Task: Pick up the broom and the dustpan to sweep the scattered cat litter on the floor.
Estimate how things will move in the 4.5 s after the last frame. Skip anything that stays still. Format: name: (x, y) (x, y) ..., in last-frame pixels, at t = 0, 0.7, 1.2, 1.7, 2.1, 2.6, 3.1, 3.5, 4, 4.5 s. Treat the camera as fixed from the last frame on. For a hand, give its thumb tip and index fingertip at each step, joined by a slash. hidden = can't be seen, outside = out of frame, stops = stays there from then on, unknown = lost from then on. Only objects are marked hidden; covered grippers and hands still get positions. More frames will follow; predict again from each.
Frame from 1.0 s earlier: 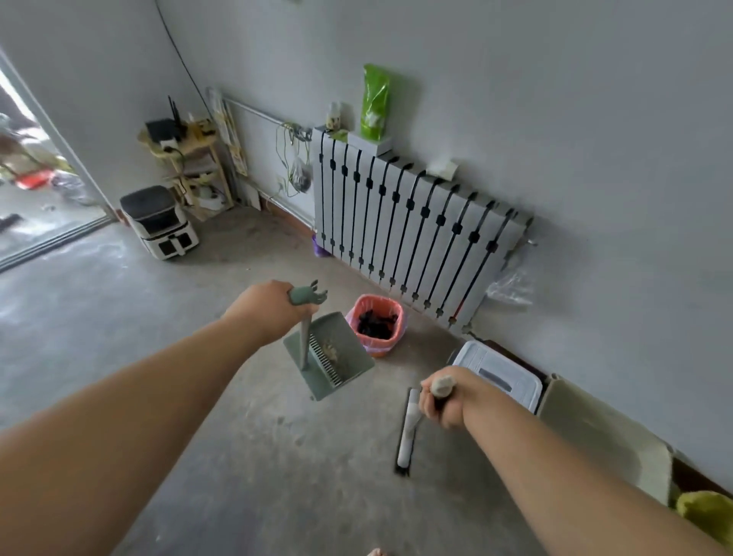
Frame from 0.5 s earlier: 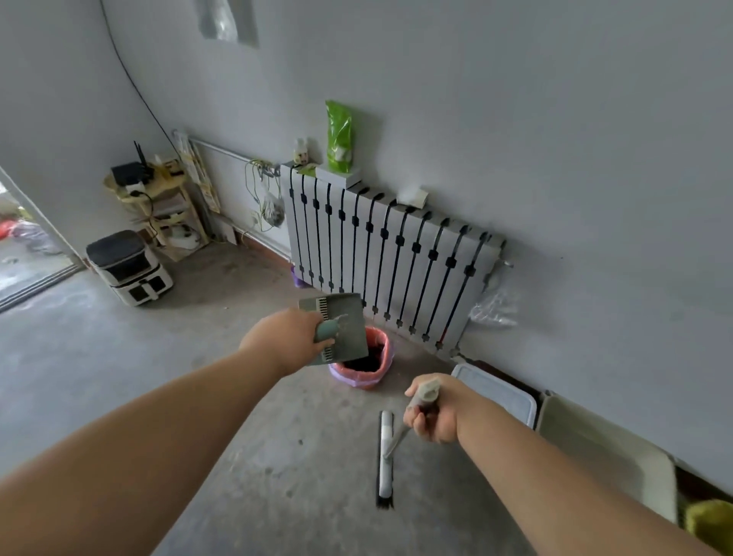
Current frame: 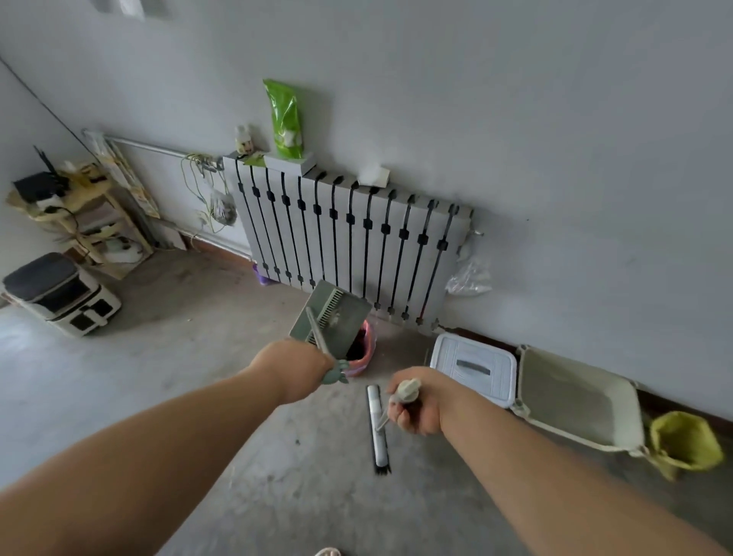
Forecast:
green long-handled dustpan: (330, 321) (345, 318) (352, 320) (318, 384) (325, 403) (334, 434) (352, 457) (369, 455) (377, 450) (387, 468)
white broom with black bristles: (384, 420) (394, 430) (399, 437) (404, 397) (390, 383) (378, 373) (348, 385) (366, 389) (387, 402) (420, 404)
left hand: (318, 369)/(318, 370) (342, 389)/(333, 386) (344, 332)/(344, 335) (371, 299)/(353, 296) (360, 325)/(354, 324) (354, 385)/(348, 383) (352, 386)/(358, 436) (377, 384)/(381, 433) (403, 422)/(389, 442) (421, 430)/(414, 437)
right hand: (390, 397)/(397, 397) (394, 413)/(402, 410) (401, 411)/(406, 410) (414, 333)/(401, 348) (405, 313)/(387, 331) (399, 312)/(381, 326) (368, 357)/(358, 367) (387, 367)/(378, 371) (398, 386)/(394, 391) (422, 390)/(419, 401)

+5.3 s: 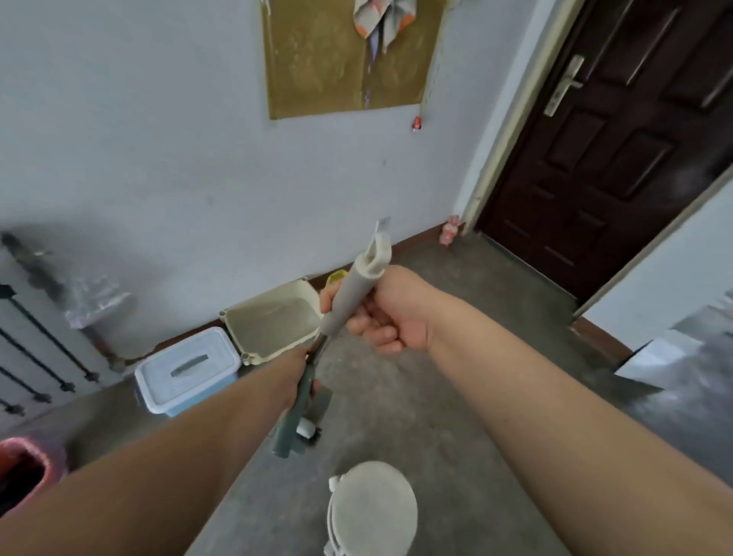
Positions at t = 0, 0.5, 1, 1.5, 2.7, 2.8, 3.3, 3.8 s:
green long-handled dustpan: (302, 415) (512, 361) (592, 313) (656, 256) (701, 251) (702, 253) (711, 267) outside
white broom with black bristles: (322, 340) (610, 287) (663, 239) (698, 227) outside outside outside outside
left hand: (316, 342)/(312, 368) (526, 291)/(530, 316) (612, 276)/(615, 283) (696, 241)/(696, 241) outside outside outside outside
right hand: (345, 278)/(325, 311) (636, 280)/(605, 253) (670, 220)/(671, 214) (725, 197)/(719, 199) outside outside outside outside

